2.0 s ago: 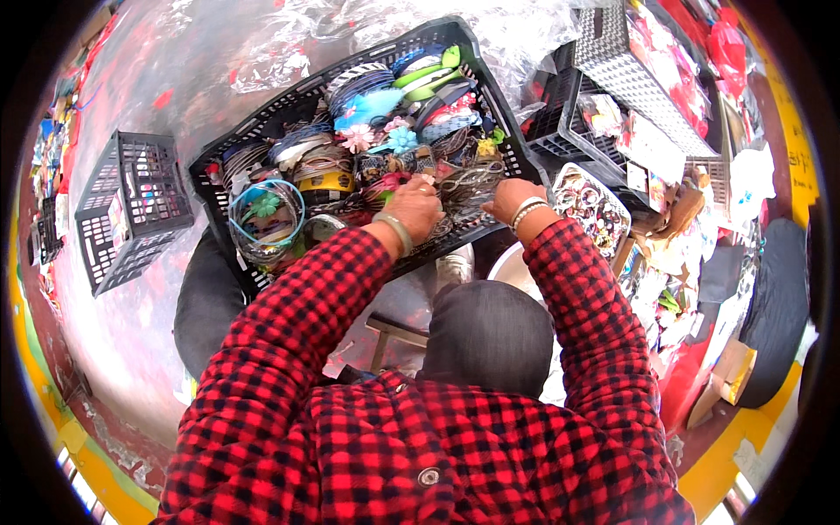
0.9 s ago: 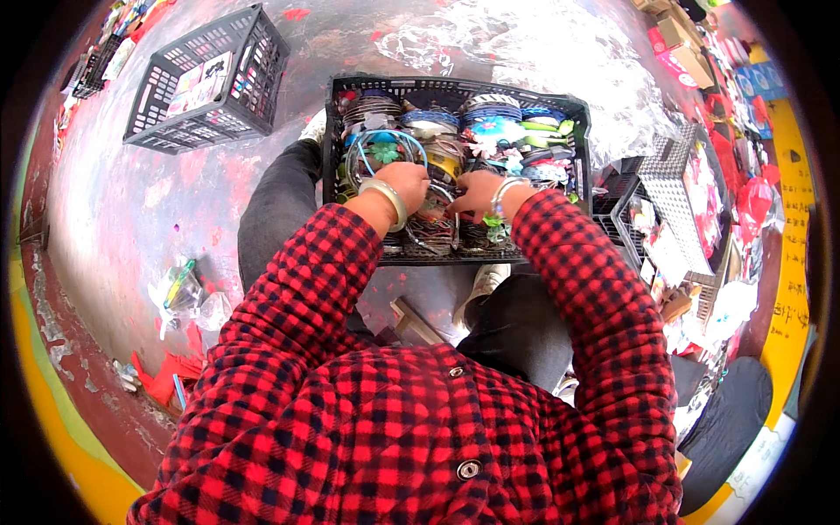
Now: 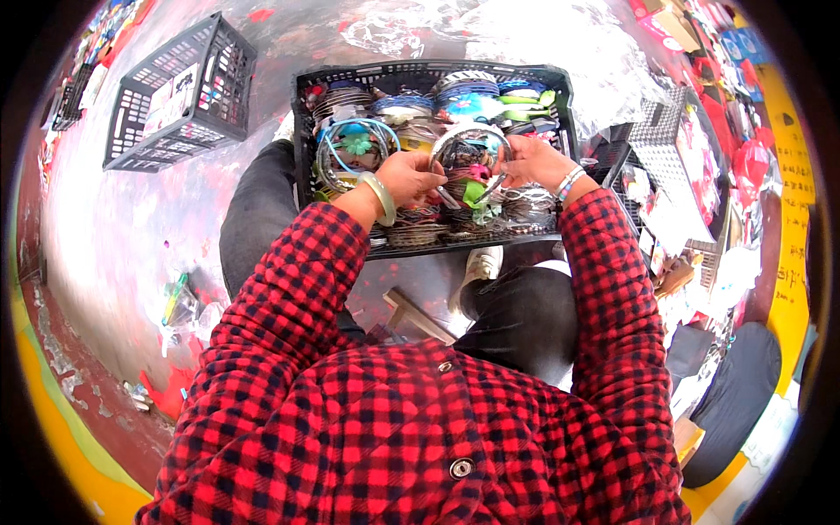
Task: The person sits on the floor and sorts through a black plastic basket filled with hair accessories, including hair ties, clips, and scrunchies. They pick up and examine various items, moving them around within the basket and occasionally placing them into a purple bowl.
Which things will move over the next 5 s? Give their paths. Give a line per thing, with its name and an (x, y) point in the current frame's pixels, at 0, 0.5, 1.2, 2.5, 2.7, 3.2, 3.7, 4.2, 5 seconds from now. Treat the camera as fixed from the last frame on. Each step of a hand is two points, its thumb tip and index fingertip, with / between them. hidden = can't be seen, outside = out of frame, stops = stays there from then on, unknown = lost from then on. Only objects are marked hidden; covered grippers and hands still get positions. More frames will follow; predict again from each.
white headband: (469, 136) (481, 197) (479, 214) (475, 218) (481, 216) (473, 221) (471, 225) (473, 216) (473, 216)
left hand: (443, 181)/(441, 176) (443, 208)/(443, 198) (440, 219)/(442, 216) (442, 224)/(441, 216) (452, 227)/(445, 220) (443, 223)/(439, 224) (444, 222)/(441, 220) (436, 205)/(434, 201) (350, 178)/(361, 169)
right hand: (501, 167)/(503, 163) (520, 207)/(521, 201) (518, 210)/(514, 207) (508, 213)/(506, 208) (507, 220)/(512, 212) (487, 218)/(500, 219) (486, 217)/(504, 202) (504, 200)/(503, 200) (449, 171)/(442, 166)

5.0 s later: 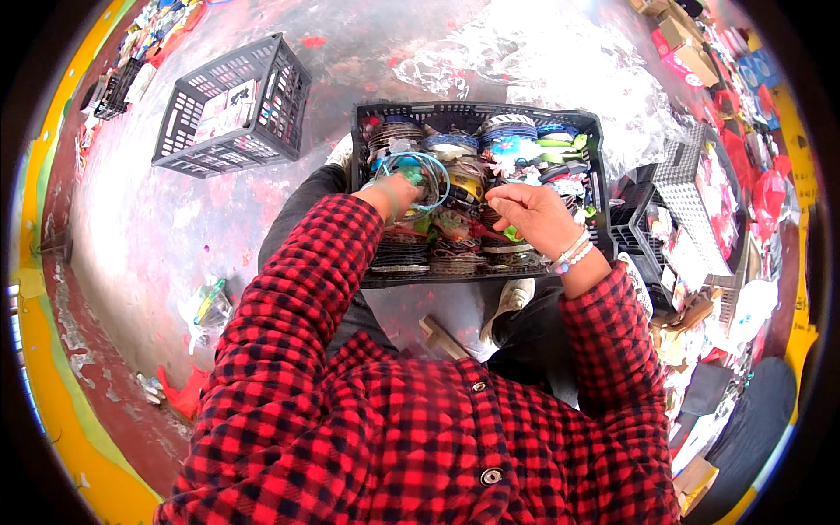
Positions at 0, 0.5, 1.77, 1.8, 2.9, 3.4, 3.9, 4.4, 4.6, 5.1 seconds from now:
light blue headband with teal flower: (415, 177) (477, 156) (527, 186) (527, 181) (511, 153) (510, 150) (528, 160) (519, 177) (518, 183) (510, 190)
left hand: (399, 207)/(410, 199) (450, 168)/(452, 174) (491, 169)/(500, 165) (492, 167)/(500, 162) (477, 157)/(477, 153) (480, 156)/(480, 151) (495, 163)/(492, 160) (487, 182)/(486, 178) (486, 184)/(487, 182) (483, 183)/(481, 183)
right hand: (497, 203)/(490, 199) (530, 185)/(536, 156) (564, 196)/(560, 186) (563, 190)/(560, 182) (542, 162)/(543, 160) (540, 157)/(541, 155) (560, 168)/(564, 169) (550, 181)/(550, 185) (544, 184)/(545, 188) (539, 197)/(539, 196)

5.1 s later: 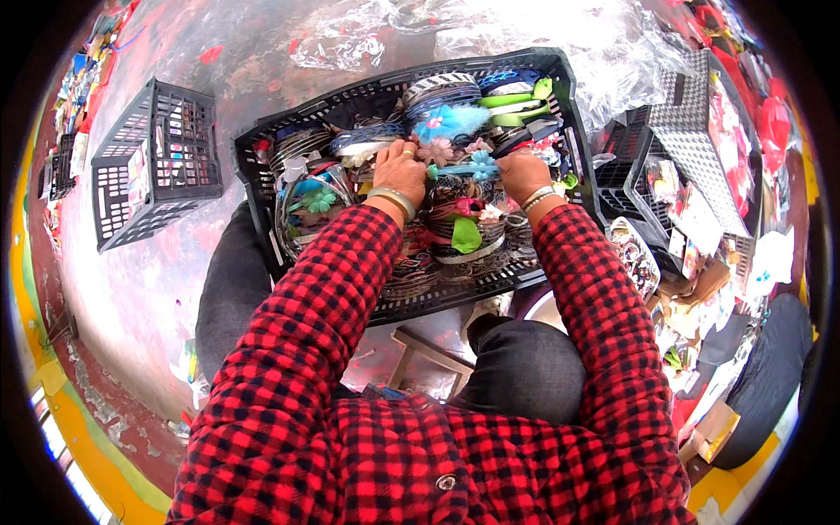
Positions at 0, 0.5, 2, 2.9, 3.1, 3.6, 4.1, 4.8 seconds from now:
dark headband with polka-dot bow: hidden hidden hidden (390, 166) (380, 162) (384, 162) (394, 172) (312, 206)
left hand: (420, 174)/(419, 172) (421, 182)/(433, 167) (446, 171)/(437, 169) (386, 178)/(382, 182) (390, 180)/(385, 186) (384, 176)/(383, 173) (325, 130)/(344, 134) (242, 164)/(263, 161)
right hand: (501, 171)/(500, 169) (505, 174)/(503, 176) (493, 169)/(495, 172) (429, 299)/(431, 281) (480, 235)/(474, 227) (504, 202)/(497, 204) (505, 202)/(495, 188) (471, 196)/(457, 166)

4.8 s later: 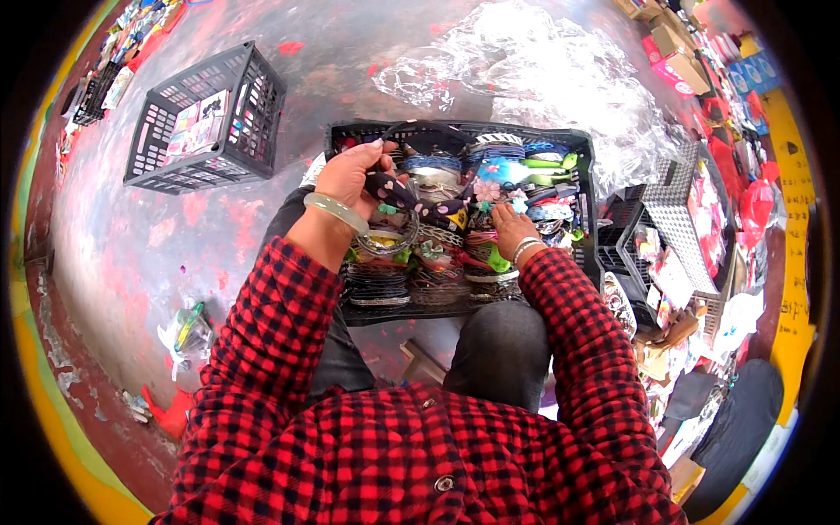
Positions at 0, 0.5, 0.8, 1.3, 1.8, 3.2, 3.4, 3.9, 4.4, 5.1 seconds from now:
dark headband with polka-dot bow: (423, 194) (434, 187) (474, 205) (479, 246) (450, 267) (451, 266) (451, 267) (450, 271) (449, 290) (455, 294)
left hand: (378, 142)/(392, 147) (397, 149)/(407, 156) (438, 176)/(444, 180) (439, 253)/(444, 244) (418, 277)/(420, 265) (403, 282)/(401, 275) (402, 283)/(401, 276) (402, 288)/(404, 281) (399, 300)/(402, 295) (399, 297)/(403, 293)
right hand: (504, 233)/(496, 207) (507, 208)/(504, 175) (520, 229)/(514, 212) (499, 273)/(498, 263) (479, 277)/(475, 268) (475, 278)/(477, 269) (475, 279)/(476, 270) (478, 282)/(476, 271) (476, 288)/(476, 281) (481, 292)/(479, 286)

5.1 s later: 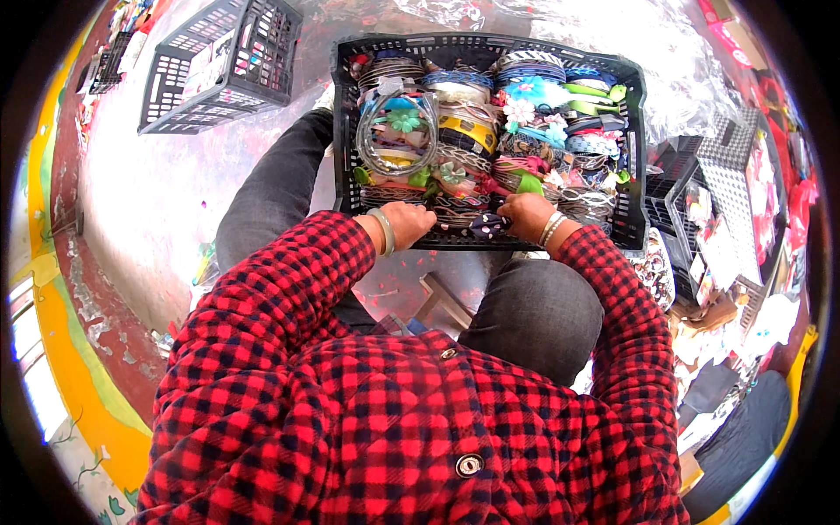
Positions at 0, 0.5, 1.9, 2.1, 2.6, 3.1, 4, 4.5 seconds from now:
dark headband with polka-dot bow: (478, 227) (479, 196) (474, 202) (474, 208) (485, 207) (475, 215) stops
left hand: (415, 226)/(420, 222) (422, 207)/(421, 200) (423, 220)/(422, 211) (425, 222)/(423, 211) (429, 217)/(432, 207) (422, 219)/(422, 210) (448, 226)/(447, 218) (436, 227)/(438, 227)
right hand: (509, 227)/(507, 220) (503, 213)/(506, 205) (506, 211)/(506, 205) (512, 215)/(509, 207) (521, 217)/(526, 213) (504, 231)/(510, 224) (500, 227)/(503, 221) (490, 230)/(500, 224)

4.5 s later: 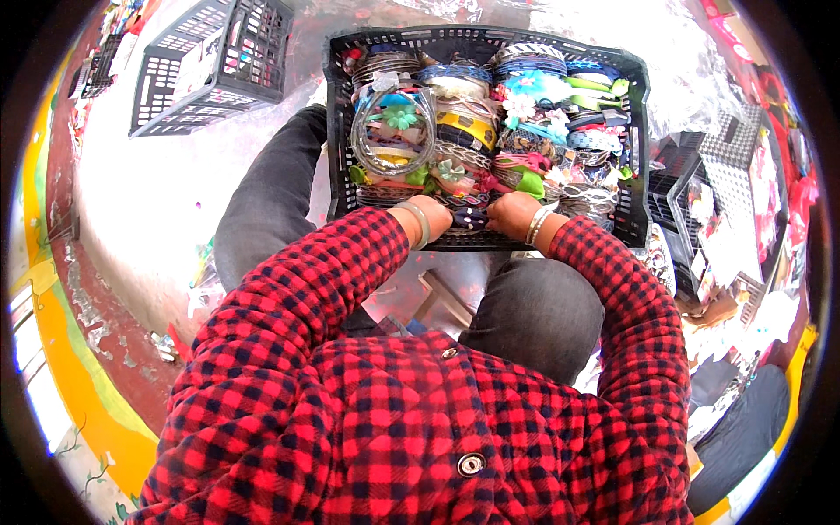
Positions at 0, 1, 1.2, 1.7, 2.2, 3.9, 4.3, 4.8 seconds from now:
silver ribbed headband: (398, 131) (405, 117) (406, 123) (481, 161) (482, 205) (465, 225) (468, 230) (466, 221)
left hand: (434, 225)/(436, 225) (398, 151)/(396, 143) (378, 135)/(381, 119) (444, 195)/(452, 169) (441, 219)/(446, 208) (422, 230)/(424, 227) (425, 236)/(429, 232) (434, 234)/(430, 226)
right hand: (490, 226)/(499, 220) (506, 206)/(518, 205) (513, 184)/(513, 163) (521, 189)/(533, 183) (518, 232)/(525, 225) (505, 231)/(509, 230) stops

